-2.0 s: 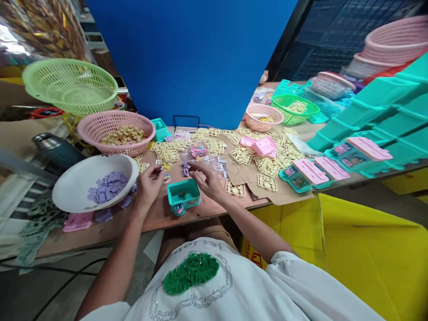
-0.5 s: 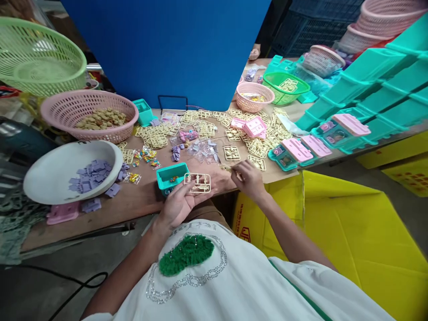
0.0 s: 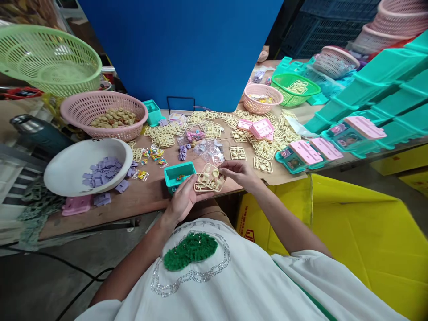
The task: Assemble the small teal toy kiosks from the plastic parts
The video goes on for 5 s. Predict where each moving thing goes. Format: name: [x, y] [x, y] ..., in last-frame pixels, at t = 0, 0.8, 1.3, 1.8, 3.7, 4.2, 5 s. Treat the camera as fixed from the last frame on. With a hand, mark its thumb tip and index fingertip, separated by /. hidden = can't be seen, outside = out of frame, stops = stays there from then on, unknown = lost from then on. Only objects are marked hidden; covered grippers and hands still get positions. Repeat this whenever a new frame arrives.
cream plastic parts frame: [206, 184] [194, 181] [153, 176] [150, 173] [152, 167] [152, 168] [137, 174]
cream plastic parts frame: [212, 177] [194, 178] [152, 174] [150, 171] [152, 166] [152, 166] [136, 172]
small printed sticker sheet: hidden hidden hidden hidden hidden [178, 105] [181, 170]
left hand: [200, 174]/[202, 177] [192, 172]/[194, 171] [146, 172]/[149, 171] [139, 168]/[144, 167] [145, 161]/[146, 158] [146, 163]/[150, 163] [131, 172]/[132, 166]
right hand: [218, 170]/[217, 172] [195, 163]/[193, 167] [180, 122]/[182, 126] [175, 131]/[175, 132] unknown

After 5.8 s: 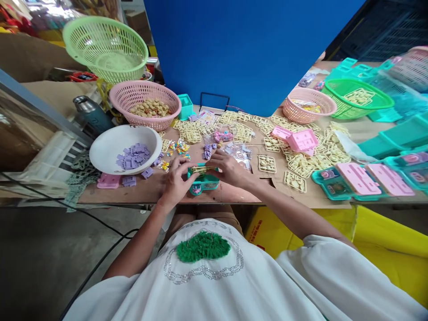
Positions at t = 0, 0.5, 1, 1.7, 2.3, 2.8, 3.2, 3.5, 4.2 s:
pink toy kiosk roof: [304, 140] [304, 140] [294, 136] [246, 143] [215, 157] [203, 168] [201, 170] [203, 171] [209, 199]
left hand: [197, 172]/[197, 166] [195, 171]/[197, 164] [183, 172]/[182, 164] [209, 165]/[205, 153] [208, 176]/[214, 163] [202, 180]/[194, 160] [200, 183]/[197, 161] [199, 184]/[197, 161] unknown
right hand: [205, 170]/[205, 170] [213, 182]/[205, 163] [292, 136]/[293, 138] [267, 141]/[258, 140] [221, 159]/[206, 137] [201, 185]/[192, 160] [202, 185]/[193, 162] [203, 184]/[194, 164] [210, 203]/[210, 167]

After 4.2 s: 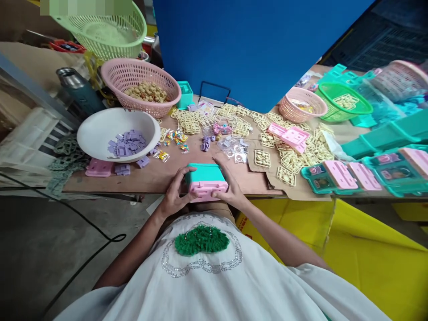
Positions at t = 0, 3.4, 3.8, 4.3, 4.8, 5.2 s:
teal toy kiosk body: [205, 176] [370, 172] stops
pink toy kiosk roof: [208, 190] [408, 166] stops
teal toy kiosk body: hidden outside outside [401, 73] [226, 152] [206, 165]
right hand: [211, 193]/[211, 158] outside outside [397, 88]/[390, 83] [242, 154]/[236, 140] [221, 174]/[212, 147]

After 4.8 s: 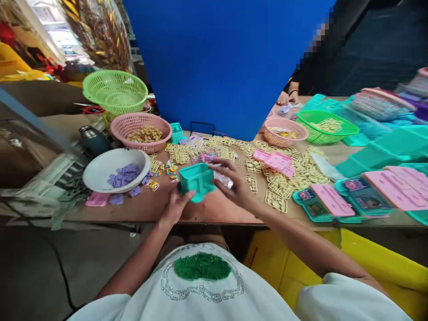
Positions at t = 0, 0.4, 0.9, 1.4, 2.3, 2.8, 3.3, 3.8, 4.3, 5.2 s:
teal toy kiosk body: [197, 181] [186, 193] [182, 197] [181, 197] [172, 197] [168, 192] [168, 192] [179, 197] [187, 196] [185, 198]
small purple plastic panel: hidden hidden hidden hidden [132, 164] [157, 199] [163, 206] [174, 191] hidden hidden
right hand: [210, 182]/[204, 170] [196, 201]/[192, 176] [188, 195]/[189, 181] [153, 165]/[153, 165] [126, 164]/[138, 166] [164, 202]/[148, 199] [168, 209]/[157, 205] [167, 191]/[182, 197] [184, 193]/[189, 198] [188, 194]/[190, 197]

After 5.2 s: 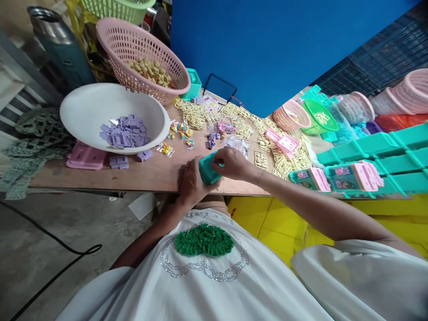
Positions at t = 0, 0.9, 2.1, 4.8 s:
left hand: [218, 178]/[204, 159] [219, 178]/[206, 158] [217, 180]/[206, 160] [141, 153]/[131, 155]
right hand: [214, 165]/[215, 169] [209, 162]/[213, 163] [216, 167]/[215, 173] [164, 138]/[155, 139]

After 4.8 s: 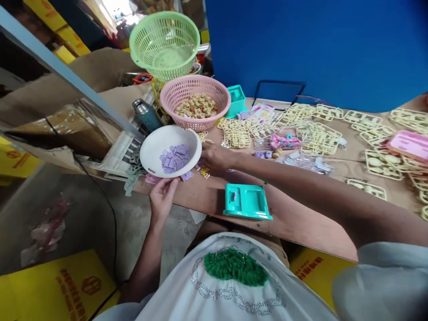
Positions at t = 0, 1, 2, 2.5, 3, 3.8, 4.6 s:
small purple plastic door: hidden [191, 184] [195, 173] [194, 174] [194, 176] [227, 189] [239, 189]
small packet of colorful parts: [204, 172] [203, 175] [243, 166] stops
small pink sticker: hidden hidden hidden [243, 115] [251, 114] [229, 188] [239, 188]
left hand: [177, 178]/[174, 178] [192, 186]/[190, 177] [200, 182]/[202, 174] [209, 187]/[213, 178] [207, 187]/[212, 181] [220, 193]/[223, 182] [234, 207]/[225, 175]
right hand: [202, 161]/[196, 161] [205, 179]/[201, 175] [249, 164]/[246, 166] [248, 115]/[242, 115] [243, 116]/[244, 108] [229, 201]/[227, 187] [239, 193]/[233, 179]

